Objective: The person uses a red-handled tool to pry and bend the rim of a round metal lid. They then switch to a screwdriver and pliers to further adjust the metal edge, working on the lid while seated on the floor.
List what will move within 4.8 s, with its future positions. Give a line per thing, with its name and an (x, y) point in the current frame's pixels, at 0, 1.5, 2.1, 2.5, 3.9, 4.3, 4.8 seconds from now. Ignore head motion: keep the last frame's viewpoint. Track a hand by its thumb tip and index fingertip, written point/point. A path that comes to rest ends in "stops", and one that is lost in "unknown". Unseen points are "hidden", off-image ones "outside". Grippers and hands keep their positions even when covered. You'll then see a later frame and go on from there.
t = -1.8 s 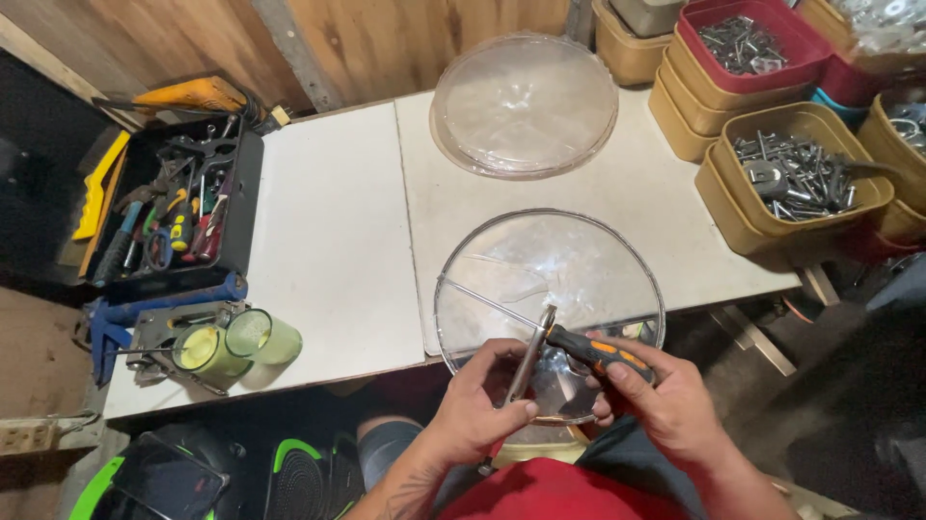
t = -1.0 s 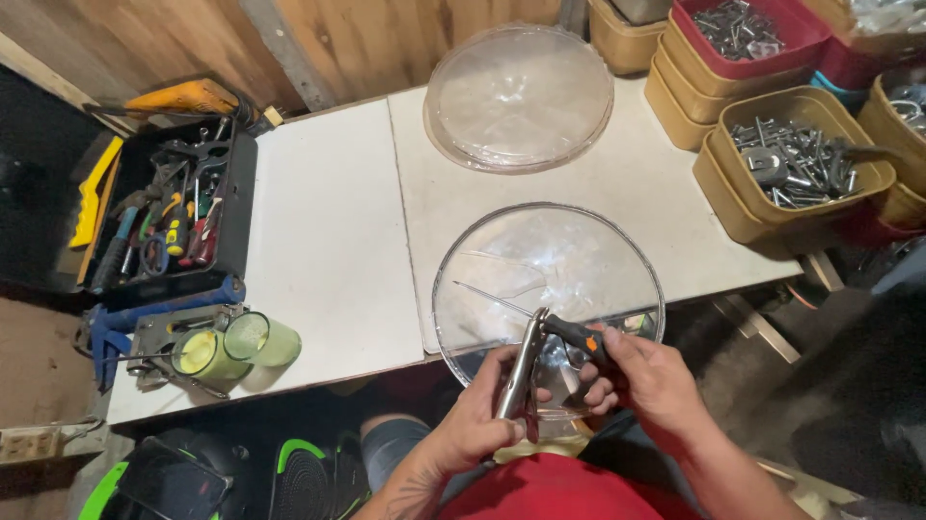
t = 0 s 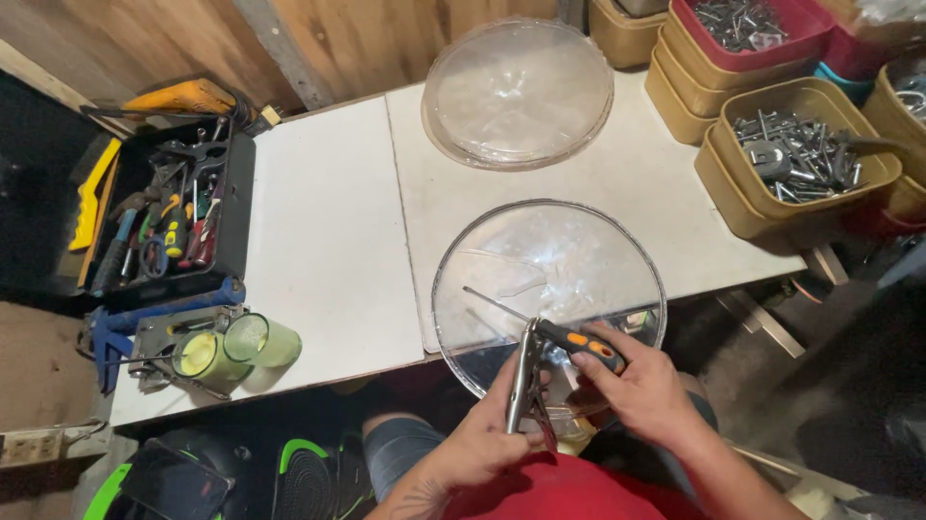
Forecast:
black and orange screwdriver: (554, 332) (556, 338) (551, 344) (551, 336) (575, 335) (578, 340) (563, 343)
red-handled locking pliers: (524, 378) (524, 376) (515, 381) (536, 387) (538, 386) (539, 390) (529, 384)
left hand: (542, 438)/(536, 346) (516, 438)/(533, 344) (523, 423)/(535, 375) (518, 456)/(550, 365) (516, 467)/(565, 415) (509, 469)/(562, 393) (518, 453)/(546, 423)
right hand: (580, 357)/(579, 331) (572, 362)/(565, 336) (566, 367)/(566, 341) (580, 355)/(567, 334) (610, 338)/(598, 329) (608, 357)/(594, 337) (589, 353)/(579, 338)

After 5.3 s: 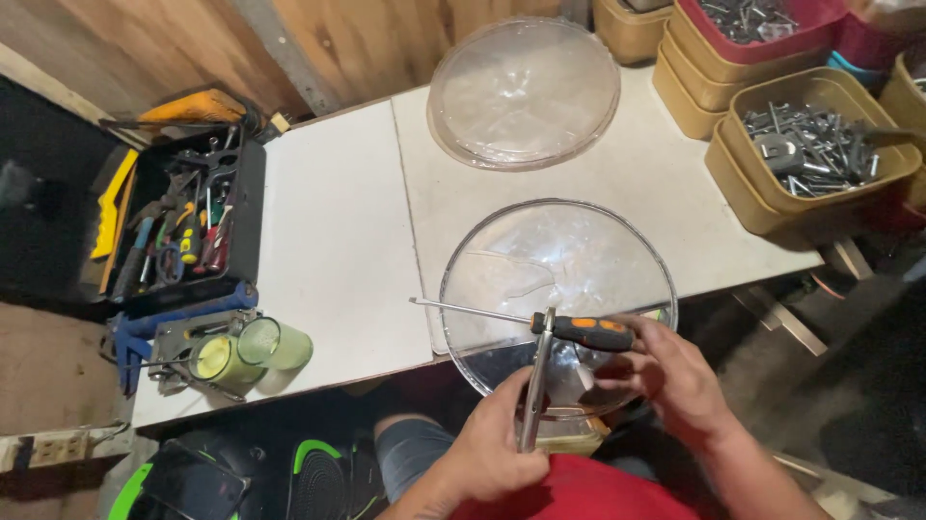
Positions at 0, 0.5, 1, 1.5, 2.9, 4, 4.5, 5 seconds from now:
black and orange screwdriver: (558, 326) (527, 294) (513, 291) (551, 304) (568, 323) (560, 352) (511, 273) (505, 274)
red-handled locking pliers: (537, 386) (526, 360) (525, 357) (537, 364) (542, 376) (515, 400) (519, 339) (521, 339)
left hand: (540, 450)/(559, 381) (552, 415)/(537, 360) (551, 402)/(536, 353) (546, 420)/(565, 364) (538, 440)/(563, 391) (514, 463)/(551, 428) (539, 370)/(541, 332) (541, 361)/(534, 326)
right hand: (646, 330)/(611, 322) (562, 435)/(551, 441) (550, 440)/(552, 466) (538, 462)/(529, 474) (611, 363)/(615, 318) (613, 403)/(615, 340) (545, 423)/(551, 456) (541, 428)/(577, 432)

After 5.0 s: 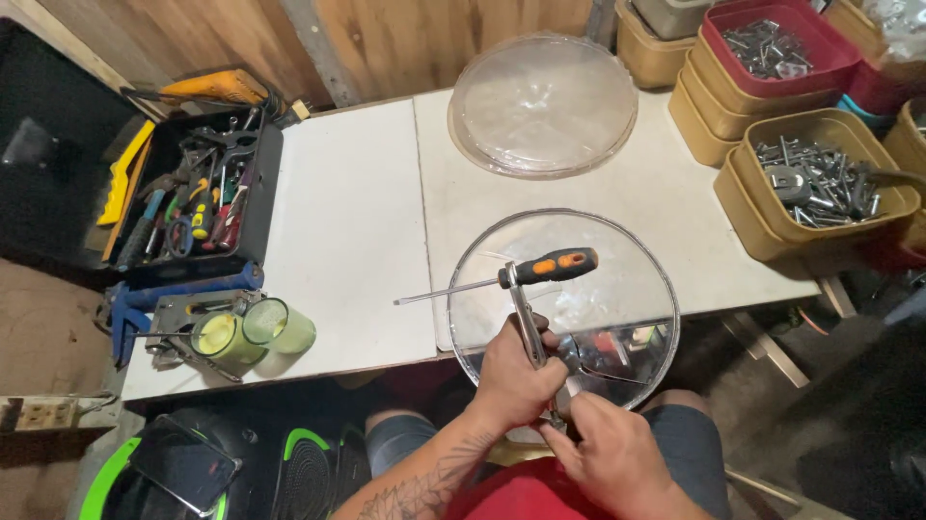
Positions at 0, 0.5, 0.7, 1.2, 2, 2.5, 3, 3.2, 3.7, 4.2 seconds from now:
black and orange screwdriver: (522, 273) (495, 267) stops
red-handled locking pliers: (532, 338) (515, 327) (514, 326) (517, 323) (517, 322) (517, 322) (519, 322) (515, 320) stops
left hand: (552, 361)/(545, 327) (544, 342)/(542, 318) (544, 340)/(541, 317) (545, 344)/(545, 321) (544, 341)/(543, 318) (545, 340)/(544, 319) stops
right hand: (545, 427)/(581, 434) (546, 412)/(560, 403) (545, 415)/(565, 396) (550, 416)/(561, 406) (544, 421)/(564, 407) (540, 424)/(561, 399) (558, 412)/(558, 394) (547, 417)/(565, 399) (549, 414)/(559, 406) (545, 436)/(560, 409)

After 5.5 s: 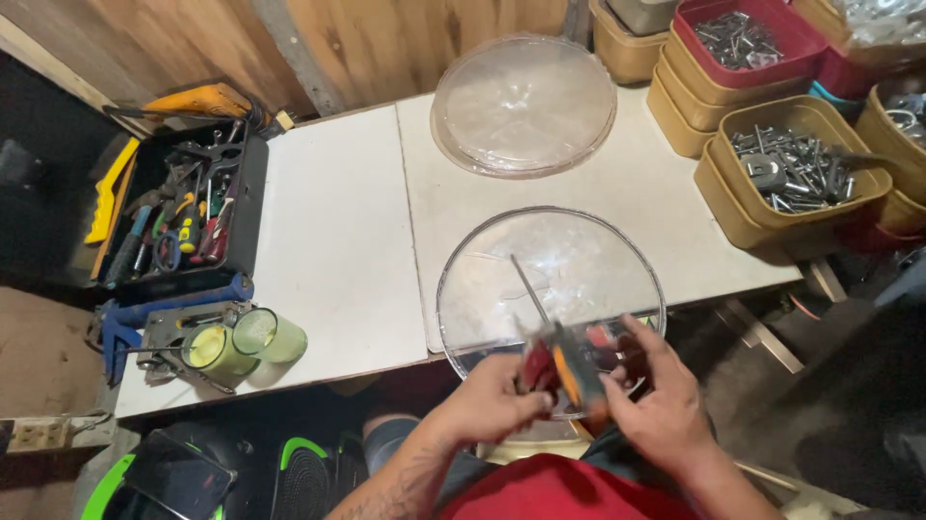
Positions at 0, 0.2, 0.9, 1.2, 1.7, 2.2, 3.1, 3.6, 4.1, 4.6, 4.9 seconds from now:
black and orange screwdriver: (558, 338) (564, 413) (494, 390) (476, 361) (469, 335) (467, 305) (485, 285) (482, 275) (482, 273) (484, 274) (487, 286)
red-handled locking pliers: (532, 367) (526, 417) (430, 384) (465, 359) (440, 336) (416, 314) (426, 276) stops
clear round lid with metal rim: (551, 313) (551, 313) (551, 313) (552, 309) (552, 313) (554, 331) (549, 344) stops
left hand: (548, 402)/(542, 400) (550, 435)/(529, 425) (492, 380)/(486, 372) (515, 365)/(482, 359) (488, 353)/(474, 325) (464, 307)/(461, 302) (482, 273)/(482, 277) (479, 270)/(476, 276) (475, 268)/(474, 276) (479, 270)/(483, 276) (481, 277)/(483, 281)
right hand: (604, 380)/(620, 327) (580, 409)/(575, 373) (554, 408)/(548, 384) (564, 376)/(561, 355) (524, 280)/(540, 245) (519, 312)/(508, 284) (501, 290)/(499, 262) (498, 292)/(501, 258) (492, 298)/(499, 260) stops

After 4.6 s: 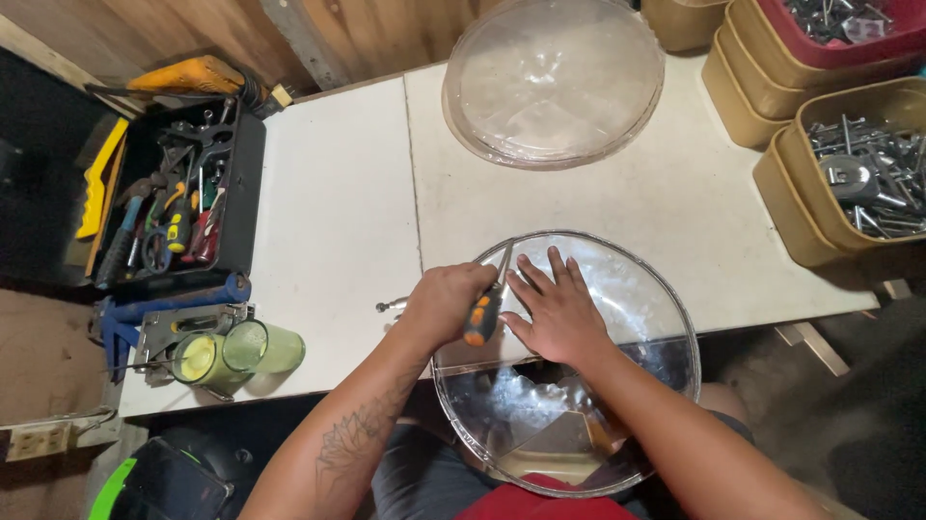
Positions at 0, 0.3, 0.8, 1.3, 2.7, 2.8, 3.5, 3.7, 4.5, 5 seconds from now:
black and orange screwdriver: (492, 295) (496, 305) (494, 293) (503, 308) (499, 289) (506, 310) (506, 305) (506, 302) (505, 299) (513, 301)
red-handled locking pliers: (427, 299) (431, 300) (429, 298) (434, 298) (438, 292) (438, 294) (437, 293) (438, 288) stops
left hand: (487, 291)/(491, 297) (489, 295)/(491, 299) (491, 292)/(500, 292) (495, 299)/(503, 297) (500, 287)/(502, 288) (506, 292)/(504, 297) (502, 297)/(504, 294) (505, 293)/(506, 291) (501, 292)/(503, 291) (508, 296)/(515, 286)

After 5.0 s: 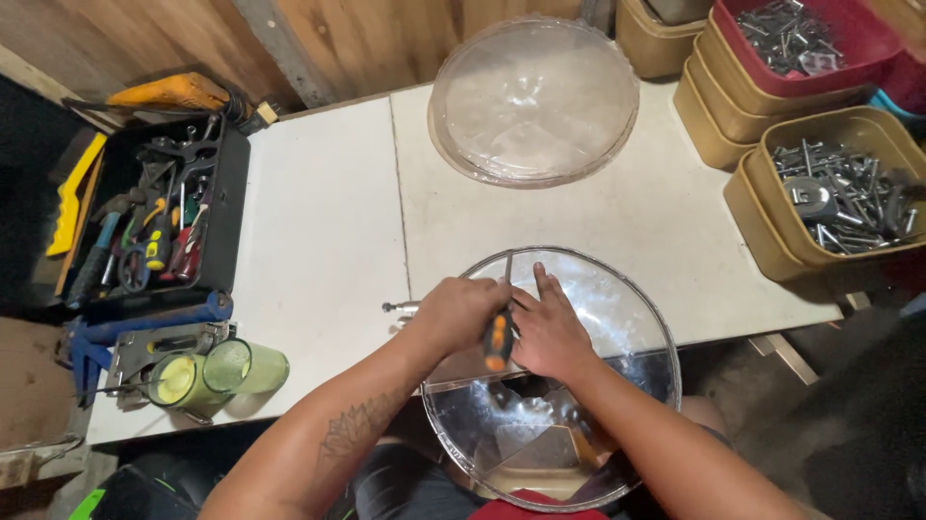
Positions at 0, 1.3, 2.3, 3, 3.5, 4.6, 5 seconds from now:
black and orange screwdriver: (501, 316) (500, 297) (502, 302) (506, 312) (505, 318) (485, 340) (488, 347)
red-handled locking pliers: (433, 306) (434, 295) (436, 294) (438, 293) (439, 290) (418, 323) (419, 327)
clear round lid with metal rim: (551, 378) (551, 377) (550, 376) (549, 378) (550, 378) (551, 399) (549, 403)
left hand: (496, 312)/(502, 302) (498, 301)/(497, 295) (497, 317)/(499, 299) (499, 312)/(502, 303) (498, 312)/(503, 305) (485, 329)/(483, 331) (489, 334)/(487, 336)
right hand: (500, 331)/(500, 296) (500, 332)/(505, 303) (502, 334)/(504, 304) (501, 335)/(502, 306) (504, 336)/(509, 308) (492, 365)/(495, 315) (497, 371)/(497, 320)

